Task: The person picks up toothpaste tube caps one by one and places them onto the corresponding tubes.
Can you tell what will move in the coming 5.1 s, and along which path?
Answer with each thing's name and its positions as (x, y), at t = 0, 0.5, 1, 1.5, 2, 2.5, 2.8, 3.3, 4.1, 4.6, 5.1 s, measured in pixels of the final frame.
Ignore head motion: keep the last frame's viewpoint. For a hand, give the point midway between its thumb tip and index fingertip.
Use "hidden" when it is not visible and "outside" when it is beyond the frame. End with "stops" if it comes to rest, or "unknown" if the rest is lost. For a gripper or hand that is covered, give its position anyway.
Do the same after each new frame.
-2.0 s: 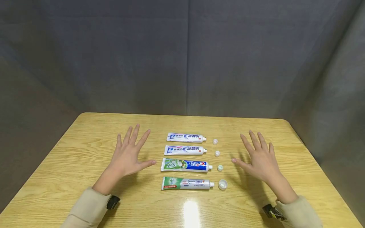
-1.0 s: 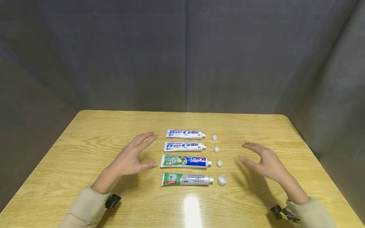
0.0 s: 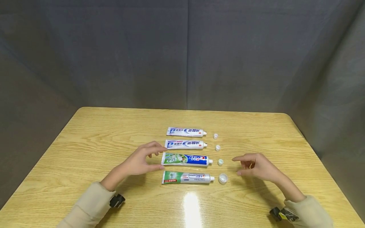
left hand: (169, 157) (173, 161) (178, 165) (183, 168) (187, 170) (186, 173) stops
right hand: (233, 164) (229, 168) (226, 171) (223, 174) (221, 175) (220, 176) (220, 176) (221, 174) (217, 175) (215, 176) (214, 176)

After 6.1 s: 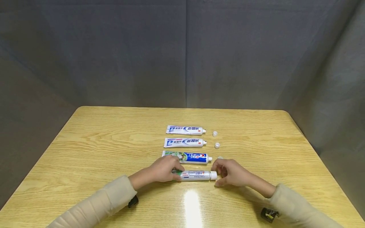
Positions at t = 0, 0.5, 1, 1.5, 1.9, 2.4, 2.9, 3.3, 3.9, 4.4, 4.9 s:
green and silver toothpaste tube: (187, 175) (187, 175) (187, 176) (188, 173) (190, 170) (191, 167) stops
large white cap: (214, 175) (213, 175) (213, 175) (215, 174) (217, 170) (217, 168) stops
left hand: (184, 173) (184, 173) (183, 175) (185, 171) (187, 167) (186, 165) stops
right hand: (213, 175) (213, 174) (212, 174) (214, 172) (215, 166) (215, 167) (217, 166) stops

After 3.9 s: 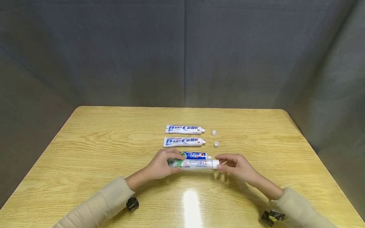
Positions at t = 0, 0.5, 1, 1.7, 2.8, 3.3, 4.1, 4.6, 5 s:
green and silver toothpaste tube: (189, 164) (190, 164) (189, 164) (190, 164) (190, 165) (190, 165) (190, 173) (190, 176) (190, 177)
large white cap: (216, 164) (216, 164) (216, 164) (216, 164) (217, 165) (217, 165) (216, 173) (215, 176) (216, 177)
left hand: (185, 162) (185, 163) (185, 163) (185, 163) (186, 164) (186, 163) (186, 171) (186, 175) (186, 171)
right hand: (216, 160) (216, 162) (216, 163) (217, 163) (216, 162) (216, 164) (215, 172) (215, 174) (217, 172)

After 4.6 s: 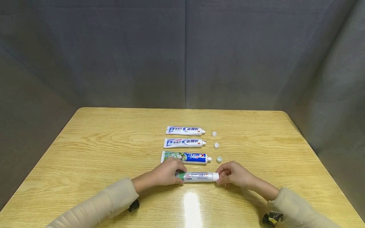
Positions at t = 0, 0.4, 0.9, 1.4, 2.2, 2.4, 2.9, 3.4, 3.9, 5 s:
blue and green toothpaste tube: (186, 158) (186, 158) (186, 158) (186, 158) (186, 158) (186, 158) (186, 158) (187, 157) (188, 152) (189, 150)
small white cap with greenish interior: (219, 160) (219, 160) (219, 160) (219, 160) (219, 158) (219, 158) (220, 158) (220, 158) (222, 156) (220, 151)
left hand: (186, 176) (186, 172) (186, 162) (185, 156) (184, 152) (185, 153) (186, 156) (186, 154) (187, 148) (187, 147)
right hand: (215, 175) (217, 173) (218, 160) (217, 157) (216, 157) (216, 157) (217, 156) (217, 157) (219, 155) (217, 151)

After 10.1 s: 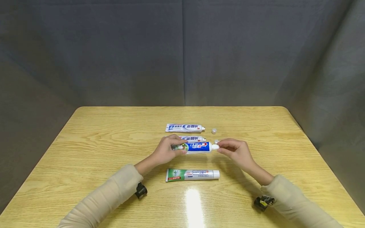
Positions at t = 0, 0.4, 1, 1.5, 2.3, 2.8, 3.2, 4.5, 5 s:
blue and green toothpaste tube: (190, 147) (190, 148) (190, 149) (190, 150) (191, 150) (191, 150) (190, 150) (188, 157) (188, 157)
small white cap with greenish interior: (215, 147) (215, 148) (215, 149) (216, 151) (216, 152) (216, 151) (215, 152) (213, 158) (213, 158)
left hand: (188, 145) (188, 145) (188, 146) (188, 148) (188, 148) (188, 148) (188, 149) (183, 144) (182, 136)

